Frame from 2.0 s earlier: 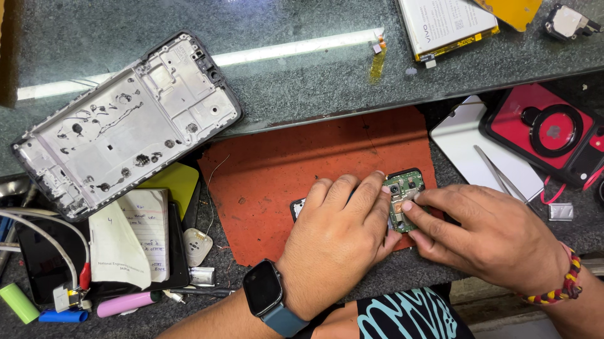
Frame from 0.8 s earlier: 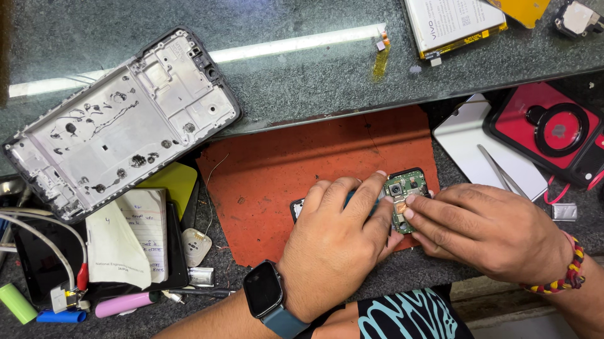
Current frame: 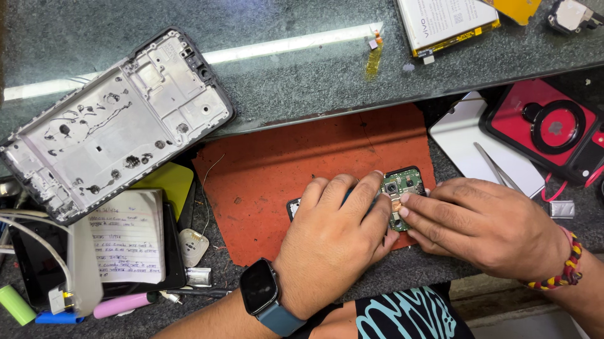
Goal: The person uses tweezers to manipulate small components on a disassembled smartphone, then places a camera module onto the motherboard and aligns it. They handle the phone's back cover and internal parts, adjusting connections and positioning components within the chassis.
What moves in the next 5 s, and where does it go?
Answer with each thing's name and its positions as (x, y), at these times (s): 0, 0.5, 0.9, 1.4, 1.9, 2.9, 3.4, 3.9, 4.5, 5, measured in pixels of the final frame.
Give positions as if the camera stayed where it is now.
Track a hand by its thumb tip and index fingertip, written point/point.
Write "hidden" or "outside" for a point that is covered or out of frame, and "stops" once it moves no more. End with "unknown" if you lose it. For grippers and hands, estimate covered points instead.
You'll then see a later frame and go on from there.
open phone chassis with blue battery bay: (357, 205) (358, 206) (356, 205) (356, 205) (357, 205) (356, 204) (356, 205) (360, 207) (375, 221) (354, 222)
green phone motherboard: (404, 198) (405, 198) (404, 198) (404, 198) (404, 198) (404, 198) (402, 199) (406, 198) (406, 192) (373, 190)
left hand: (392, 237)/(386, 197) (399, 239)/(399, 197) (394, 239)/(395, 198) (392, 245)/(401, 198) (400, 238)/(401, 196) (398, 242)/(400, 193) (392, 240)/(397, 194) (397, 245)/(402, 195) (422, 274)/(387, 170) (371, 209)/(377, 190)
right hand: (417, 235)/(403, 208) (416, 231)/(409, 209) (417, 233)/(412, 211) (418, 234)/(407, 213) (422, 239)/(408, 213) (432, 210)/(428, 189) (445, 196)/(443, 182) (458, 206)/(455, 185) (437, 210)/(424, 184) (414, 200)/(396, 177)

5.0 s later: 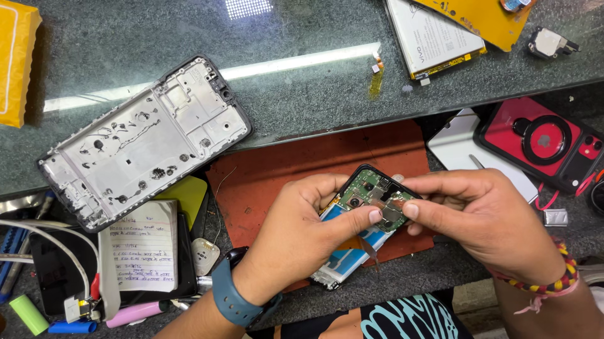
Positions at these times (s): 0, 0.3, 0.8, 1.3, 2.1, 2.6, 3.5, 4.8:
open phone chassis with blue battery bay: (360, 229) (371, 230) (370, 233) (375, 242) (373, 257) (375, 257) (363, 242) (366, 243)
green phone motherboard: (377, 199) (383, 203) (376, 202) (379, 217) (376, 221) (379, 224) (365, 210) (371, 216)
left hand: (376, 215)/(381, 198) (376, 218)/(381, 201) (375, 217)/(370, 204) (377, 226)/(378, 216) (374, 226)/(379, 212) (379, 227)/(378, 217) (375, 227)/(364, 175) (380, 239)/(379, 203)
right hand: (415, 208)/(398, 187) (412, 209)/(398, 189) (410, 195)/(393, 189) (401, 209)/(388, 207) (429, 217)/(403, 196) (433, 225)/(410, 206) (418, 237)/(408, 191) (411, 216)/(409, 194)

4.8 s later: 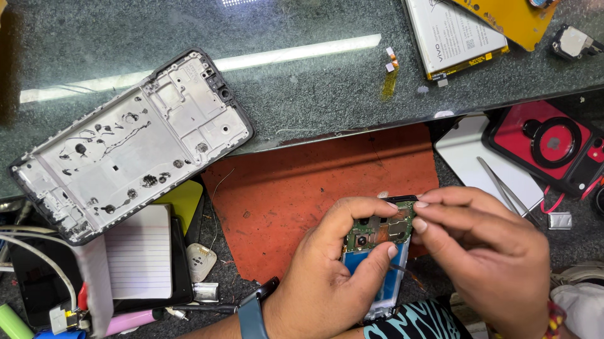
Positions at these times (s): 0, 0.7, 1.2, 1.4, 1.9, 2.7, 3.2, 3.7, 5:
open phone chassis with blue battery bay: (376, 254) (377, 261) (393, 254) (394, 255) (397, 260) (395, 254) (394, 256) stops
green phone motherboard: (380, 226) (380, 232) (402, 223) (404, 224) (407, 229) (402, 216) (401, 218) (401, 219) (406, 220)
left hand: (391, 252)/(391, 213) (386, 238)/(378, 194) (375, 227)/(396, 205) (374, 226)/(397, 209) (378, 232)/(397, 214) (378, 250)/(387, 174) (380, 255)/(385, 176) stops
right hand: (422, 225)/(420, 202) (426, 237)/(417, 206) (434, 228)/(430, 198) (435, 229)/(432, 198) (419, 236)/(417, 199) (418, 251)/(423, 190) (410, 243)/(422, 198) (400, 244)/(421, 195) (409, 247)/(424, 198)

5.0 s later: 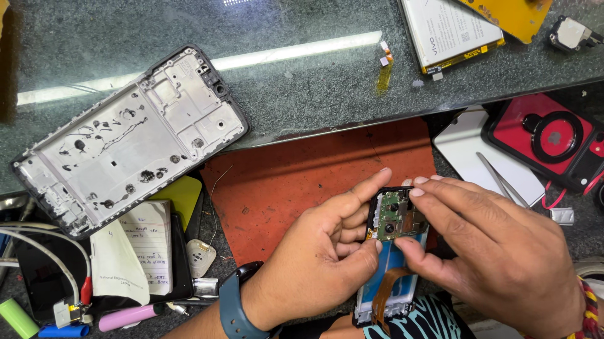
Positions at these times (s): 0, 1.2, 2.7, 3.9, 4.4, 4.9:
green phone motherboard: (401, 215) (405, 213) (410, 216) (410, 219) (414, 223) (413, 224)
left hand: (378, 249)/(386, 171) (378, 249)/(390, 173) (379, 251)/(398, 181) (373, 256)/(397, 183) (381, 245)/(400, 188) (379, 243)/(399, 189)
right hand: (405, 241)/(419, 192) (442, 295)/(474, 233) (430, 246)/(450, 204) (432, 249)/(444, 227) (432, 255)/(449, 222) (438, 259)/(452, 201)

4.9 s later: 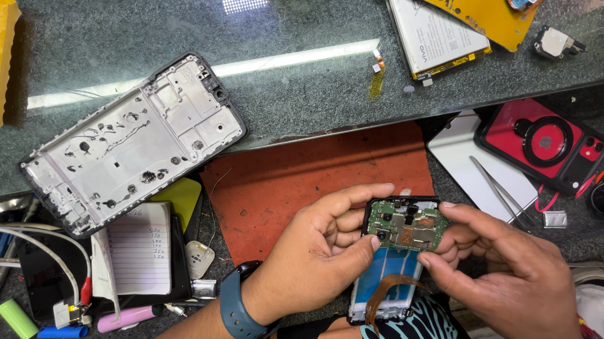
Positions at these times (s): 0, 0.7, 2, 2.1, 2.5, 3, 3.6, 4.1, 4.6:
open phone chassis with blue battery bay: (393, 258) (392, 260) (386, 264) (387, 264) (393, 267) (387, 275) (388, 275) (386, 268) (390, 262)
green phone motherboard: (407, 225) (406, 226) (398, 234) (398, 233) (402, 237) (395, 248) (394, 248) (392, 237) (397, 229)
left hand: (373, 243)/(392, 190) (377, 237)/(394, 194) (370, 243)/(393, 208) (370, 242)/(392, 209) (377, 253)/(398, 209) (388, 261)/(396, 231) (384, 255)/(387, 233) (379, 240)/(386, 216) (364, 243)/(387, 198)
right hand: (431, 260)/(445, 203) (430, 254)/(443, 199) (418, 260)/(431, 212) (422, 257)/(437, 213) (417, 219)/(420, 205) (404, 231)/(414, 217) (433, 256)/(422, 234) (414, 242)/(410, 228) (420, 231)/(412, 221)

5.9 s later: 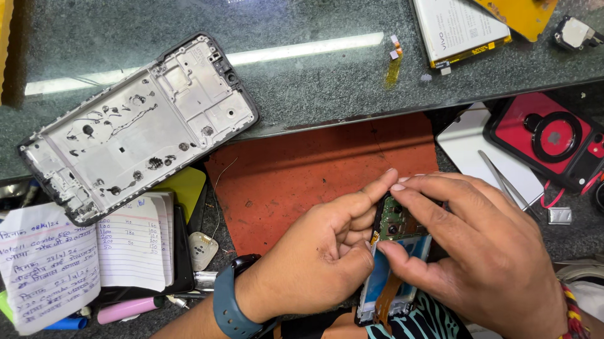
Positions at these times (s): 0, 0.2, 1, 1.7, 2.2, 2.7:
left hand: (371, 253)/(397, 172) (374, 253)/(399, 172) (384, 240)/(401, 176) (386, 257)/(406, 176) (379, 252)/(404, 176) (380, 248)/(401, 177)
right hand: (388, 246)/(400, 187) (387, 245)/(402, 191) (413, 248)/(427, 209) (394, 239)/(416, 202) (388, 240)/(408, 200) (391, 233)/(413, 215)

